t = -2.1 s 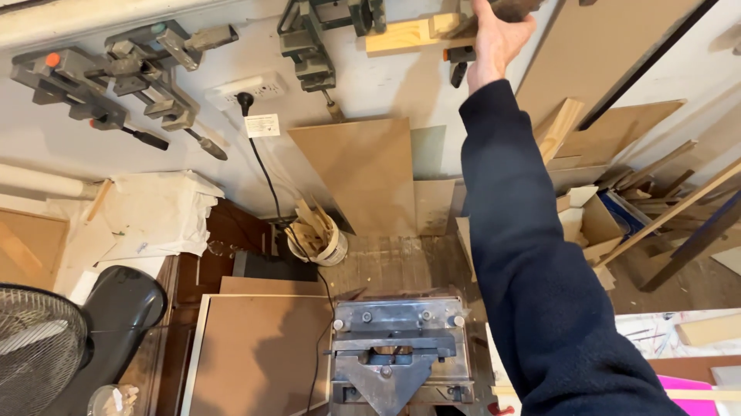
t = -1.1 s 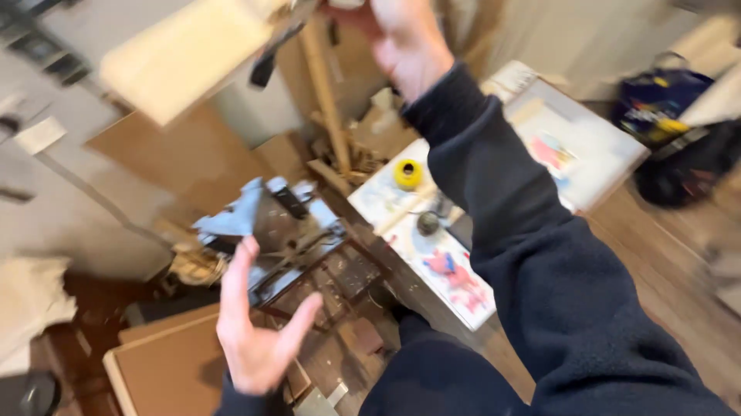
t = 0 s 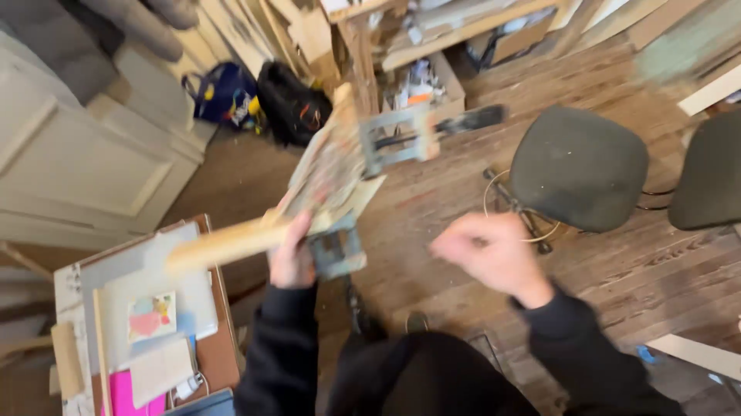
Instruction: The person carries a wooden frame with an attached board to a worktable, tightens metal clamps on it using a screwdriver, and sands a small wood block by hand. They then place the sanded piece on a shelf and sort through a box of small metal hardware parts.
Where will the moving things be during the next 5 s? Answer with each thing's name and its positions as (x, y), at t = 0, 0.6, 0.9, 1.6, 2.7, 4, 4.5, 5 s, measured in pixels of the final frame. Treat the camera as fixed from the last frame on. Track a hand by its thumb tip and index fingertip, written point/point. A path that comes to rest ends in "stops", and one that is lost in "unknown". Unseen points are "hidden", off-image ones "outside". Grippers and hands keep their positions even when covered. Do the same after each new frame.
gray metal corner clamp: (353, 191) (464, 64) (522, 3) outside outside outside stops
short mitered pine strip: (241, 240) (384, 27) outside outside outside hidden outside outside
paint-stained triangular board: (329, 162) (454, 52) outside outside outside hidden hidden outside
left hand: (313, 219)/(293, 197) (423, 56)/(420, 44) outside outside outside unknown
right hand: (439, 242)/(438, 243) (513, 73)/(529, 83) outside/(602, 0) outside outside outside outside outside

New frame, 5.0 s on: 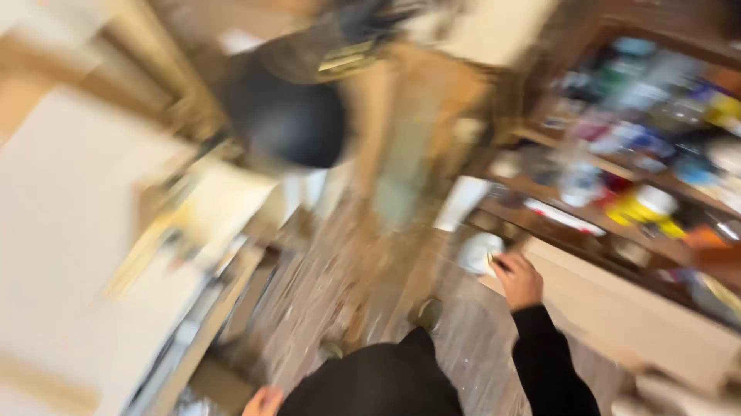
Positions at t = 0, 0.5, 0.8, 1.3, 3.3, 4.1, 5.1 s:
white glue bottle with brown cap: (491, 260) (80, 307) outside outside stops
black swing-arm lamp: (289, 110) hidden hidden hidden outside outside hidden
left hand: (284, 393)/(280, 387) outside (217, 396)/(210, 391) (228, 352)/(220, 345) (265, 300)/(261, 292) (273, 330)/(271, 324) (256, 338)/(252, 332)
right hand: (493, 266)/(497, 260) (80, 292)/(86, 279) outside (22, 318)/(27, 310) outside outside (396, 115)/(397, 116)

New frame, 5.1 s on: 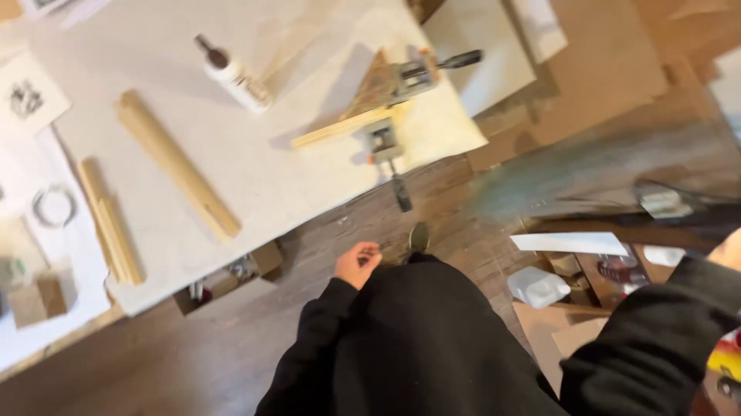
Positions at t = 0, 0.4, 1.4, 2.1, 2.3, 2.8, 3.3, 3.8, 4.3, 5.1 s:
gray metal corner clamp: (396, 104) (396, 104) (404, 111) (405, 113) (407, 110) (408, 115) (411, 112) (412, 115) (414, 115) (392, 99)
paint-stained triangular board: (374, 87) (374, 87) (388, 90) (390, 90) (390, 90) (390, 90) (390, 90) (390, 90) (390, 90) (377, 60)
left hand: (380, 255)/(376, 246) (421, 224)/(404, 212) (377, 215)/(395, 212) (381, 215)/(400, 213) (399, 205)/(387, 207) (388, 212)/(411, 218) (407, 202)/(394, 203) (410, 204)/(397, 208) (396, 209)/(422, 206) (335, 133)/(330, 116)
right hand: (724, 186)/(721, 186) (525, 69)/(515, 71) (487, 95)/(483, 77) (488, 92)/(493, 75) (490, 69)/(494, 89) (496, 84)/(503, 77) (492, 66)/(485, 78) (493, 44)/(489, 91) (492, 72)/(499, 55) (399, 59)/(367, 40)

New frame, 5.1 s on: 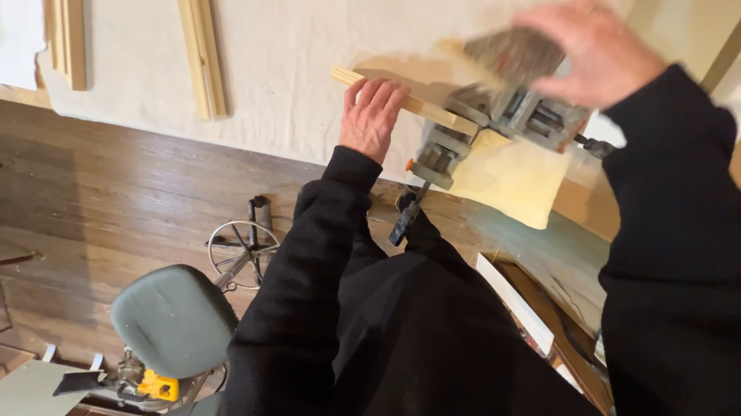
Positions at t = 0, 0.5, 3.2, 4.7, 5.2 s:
short mitered pine strip: (405, 102) (350, 67) hidden hidden hidden
paint-stained triangular board: (512, 55) (482, 22) hidden hidden hidden
left hand: (394, 103)/(403, 82) (314, 86)/(319, 66) outside outside outside

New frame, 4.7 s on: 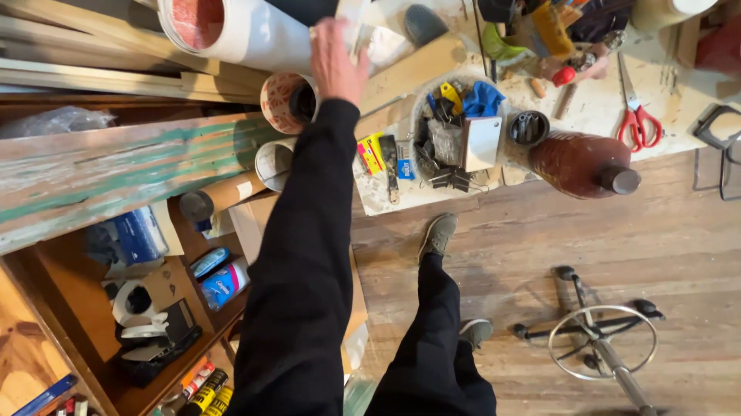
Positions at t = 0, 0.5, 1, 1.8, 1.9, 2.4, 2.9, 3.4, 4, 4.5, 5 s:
long yellow sanding block: (353, 21) outside (446, 141) outside outside outside outside outside outside outside outside
left hand: (361, 50)/(347, 24) (341, 36)/(319, 4) (414, 162)/(450, 127) outside outside outside outside outside outside outside outside

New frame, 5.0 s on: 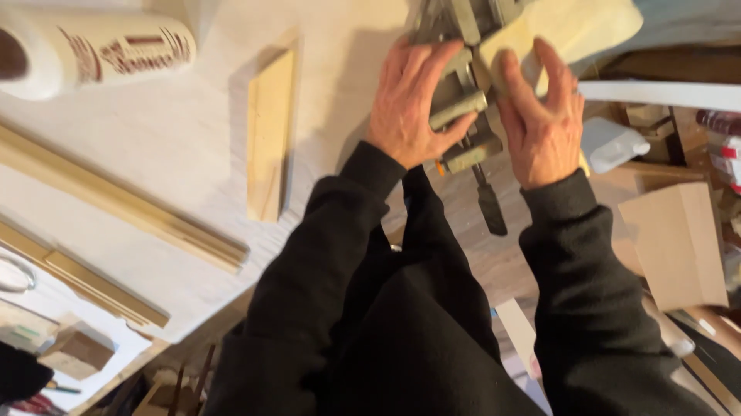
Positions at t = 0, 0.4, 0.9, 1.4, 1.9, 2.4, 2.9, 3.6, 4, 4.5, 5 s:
gray metal corner clamp: (463, 52) (464, 50) (459, 58) (465, 56) (478, 59) (480, 67) (473, 71) stops
long yellow sanding block: (519, 69) (511, 70) (512, 67) (513, 79) (513, 109) (512, 110) (511, 92) (508, 118) (510, 91) (511, 102) (513, 100)
left hand: (469, 111)/(458, 43) (468, 108)/(453, 36) (467, 111)/(449, 46) (467, 117)/(450, 51) (470, 125)/(462, 57) (467, 128)/(464, 61) (464, 128)/(462, 61) (465, 132)/(459, 66) (463, 126)/(463, 62) (466, 132)/(465, 61) (464, 136)/(464, 67)
right hand: (503, 100)/(502, 55) (498, 116)/(502, 75) (498, 106)/(497, 66) (501, 115)/(503, 77) (496, 147)/(506, 109) (496, 148)/(507, 113) (495, 122)/(503, 89) (494, 153)/(502, 119) (489, 120)/(500, 88) (494, 133)/(503, 102) (496, 135)/(509, 102)

